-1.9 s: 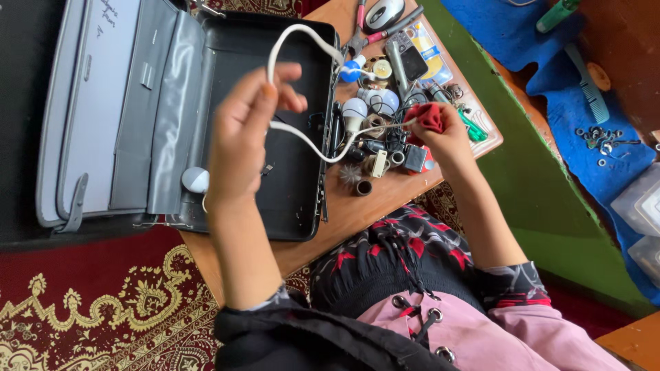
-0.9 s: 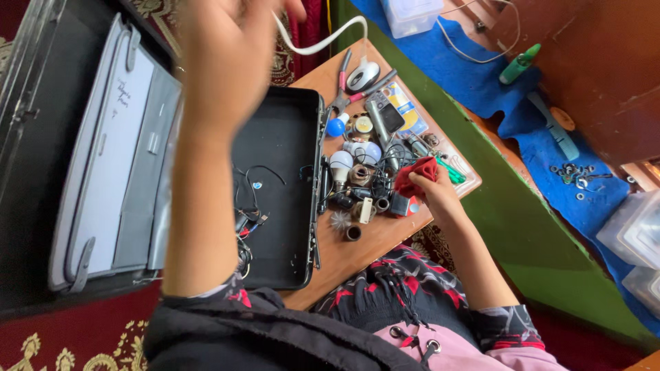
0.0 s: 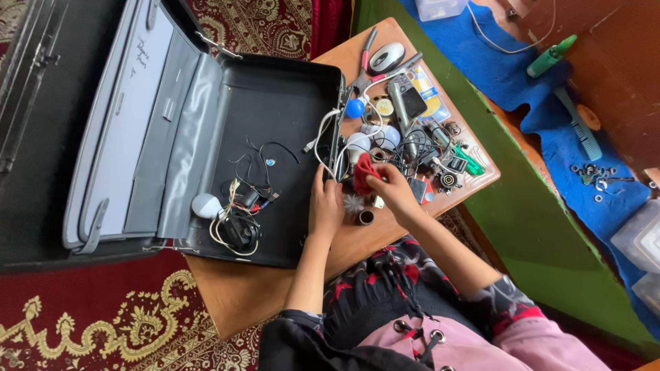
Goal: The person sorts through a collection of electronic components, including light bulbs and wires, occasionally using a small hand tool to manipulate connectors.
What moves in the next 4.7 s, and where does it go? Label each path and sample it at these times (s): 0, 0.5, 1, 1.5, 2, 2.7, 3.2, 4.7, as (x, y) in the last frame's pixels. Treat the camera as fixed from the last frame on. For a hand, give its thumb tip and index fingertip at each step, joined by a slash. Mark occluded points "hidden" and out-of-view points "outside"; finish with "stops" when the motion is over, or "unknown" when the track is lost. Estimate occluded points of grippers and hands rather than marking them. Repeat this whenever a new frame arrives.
white cable: (324, 134) (340, 124) (339, 156) (414, 121) (342, 131) (367, 129) (379, 122) (369, 132)
red cloth: (364, 174) (371, 155) (361, 160) (450, 108) (364, 167) (399, 130) (370, 151) (351, 170)
left hand: (340, 185)/(335, 186) (344, 188)/(338, 186) (346, 186)/(340, 180) (346, 186)/(341, 185) (342, 186)/(339, 181) (348, 185)/(342, 186) (344, 185)/(342, 176) (351, 188)/(350, 173)
right hand: (370, 177)/(370, 171) (374, 147)/(367, 155) (362, 150)/(356, 151) (449, 103)/(445, 102) (369, 156)/(363, 169) (409, 117)/(399, 122) (370, 147)/(362, 149) (344, 177)/(345, 174)

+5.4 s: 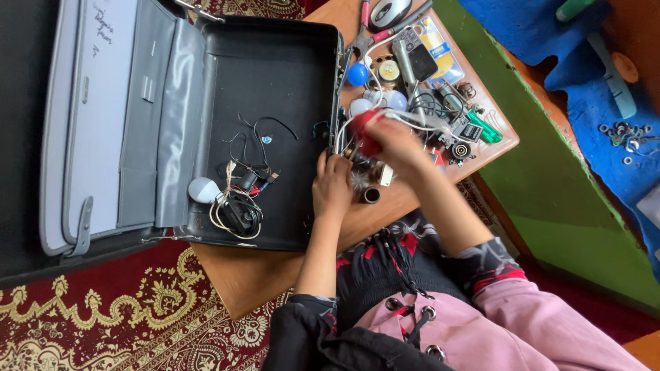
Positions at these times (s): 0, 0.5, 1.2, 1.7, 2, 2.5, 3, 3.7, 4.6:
white cable: (371, 106) (363, 107) (404, 119) (386, 96) (366, 93) (367, 86) (351, 33) (400, 59) (308, 118)
red cloth: (366, 131) (355, 152) (475, 69) (499, 2) (383, 45) (370, 113) (395, 38) outside (340, 80)
left hand: (350, 166)/(346, 164) (350, 172)/(345, 158) (354, 166)/(348, 166) (355, 166)/(346, 168) (352, 167)/(344, 166) (356, 169)/(337, 158) (351, 169)/(320, 142) (346, 170)/(323, 144) (305, 165)/(330, 137)
right hand: (371, 121)/(365, 123) (345, 157)/(347, 162) (496, 56)/(477, 52) outside (386, 61)/(383, 59) (382, 116)/(373, 104) (389, 46)/(395, 34) outside (323, 76)/(316, 65)

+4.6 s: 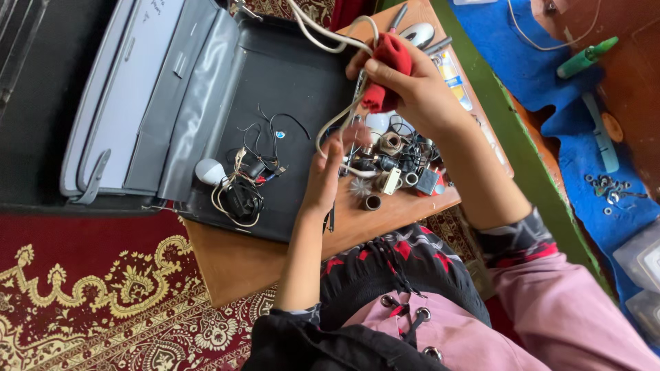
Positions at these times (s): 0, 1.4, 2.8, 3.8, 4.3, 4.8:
white cable: (349, 103) (397, 116) (496, 42) (469, 125) (489, 91) (444, 115)
red cloth: (387, 72) (414, 89) (607, 47) (475, 148) (484, 80) (487, 79)
left hand: (335, 149)/(358, 130) (369, 147)/(369, 167) (403, 57)/(409, 53) (457, 134)/(463, 143) (450, 137)/(450, 152) (397, 149)/(399, 165)
right hand: (373, 65)/(367, 55) (420, 93)/(413, 80) (626, 24)/(614, 32) (491, 131)/(476, 137) (512, 60)/(487, 62) (505, 55)/(475, 68)

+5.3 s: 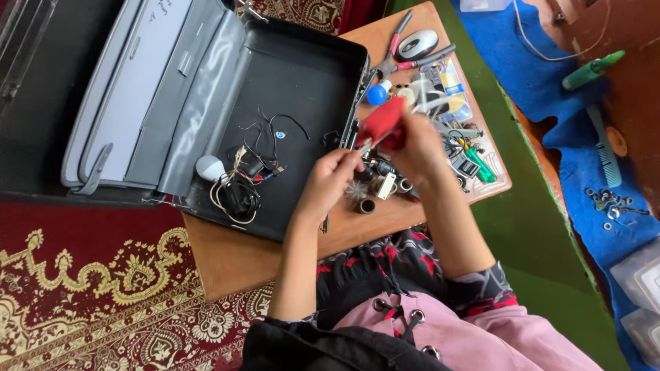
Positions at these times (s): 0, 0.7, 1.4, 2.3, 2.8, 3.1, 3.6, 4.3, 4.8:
white cable: (397, 124) (374, 141) (365, 150) (353, 89) (362, 141) (390, 124) (380, 142) (369, 151) (359, 116)
red cloth: (383, 124) (418, 119) (395, 124) (368, 134) (343, 139) (441, 96) (398, 129) (395, 132) (432, 115)
left hand: (355, 157)/(359, 170) (335, 155)/(341, 170) (369, 159)/(371, 146) (342, 139)/(350, 154) (359, 151)/(362, 164) (345, 155)/(350, 160) (352, 156)/(358, 156) (349, 159)/(355, 171) (344, 174)/(350, 164)
right hand: (412, 102)/(395, 112) (426, 101)/(419, 105) (414, 102)/(404, 106) (417, 112)/(353, 115) (367, 132)/(353, 135) (459, 92)/(438, 78) (420, 105)/(395, 111) (411, 117)/(396, 115) (446, 103)/(432, 100)

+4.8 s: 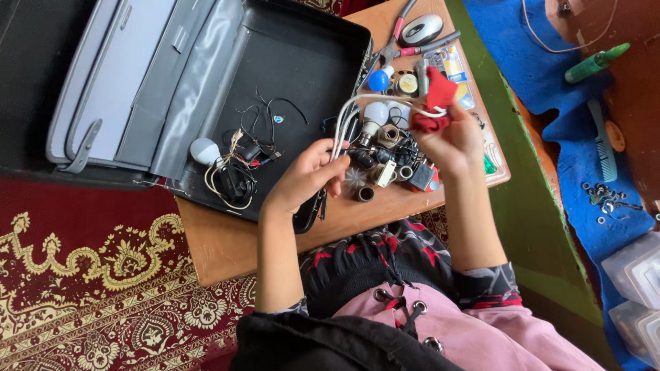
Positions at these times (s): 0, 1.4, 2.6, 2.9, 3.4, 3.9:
white cable: (361, 99) (299, 134) (383, 147) (417, 133) (423, 117) (410, 137)
red cloth: (435, 101) (418, 131) (375, 132) (428, 108) (402, 111) (415, 112)
left hand: (345, 158)/(351, 148) (285, 103)/(305, 105) (370, 159)/(377, 144) (392, 159)/(392, 147) (416, 176)/(409, 151) (377, 143)/(380, 154)
right hand: (449, 88)/(436, 85) (438, 114)/(419, 106) (391, 122)/(384, 133) (446, 94)/(429, 95) (393, 123)/(407, 101) (435, 103)/(418, 102)

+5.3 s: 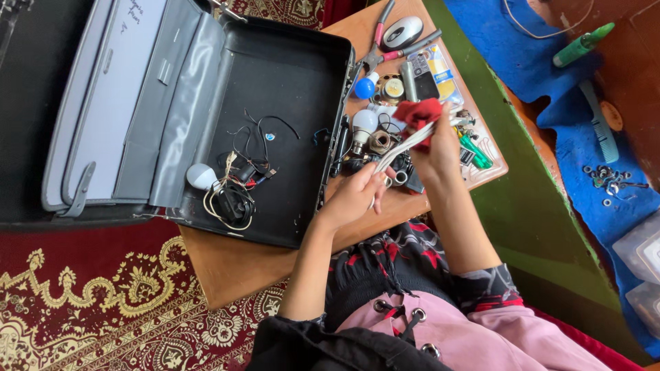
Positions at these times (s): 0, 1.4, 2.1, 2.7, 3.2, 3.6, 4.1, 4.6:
white cable: (404, 146) (400, 127) (391, 126) (401, 126) (388, 134) (422, 149) (392, 189) (379, 157)
red cloth: (418, 118) (410, 120) (359, 140) (374, 132) (374, 128) (379, 144) (385, 165) (433, 143)
left hand: (382, 174)/(392, 178) (380, 161)/(378, 171) (376, 158)/(381, 157) (371, 159)/(373, 168) (369, 170)/(367, 151) (371, 159)/(346, 118) (371, 167)/(367, 182) (329, 164)/(332, 183)
right hand: (451, 102)/(421, 110) (430, 94)/(411, 106) (380, 117)/(363, 134) (388, 114)/(372, 128) (393, 114)/(378, 126) (354, 182)/(350, 172) (369, 181)/(384, 166) (427, 120)/(422, 137)

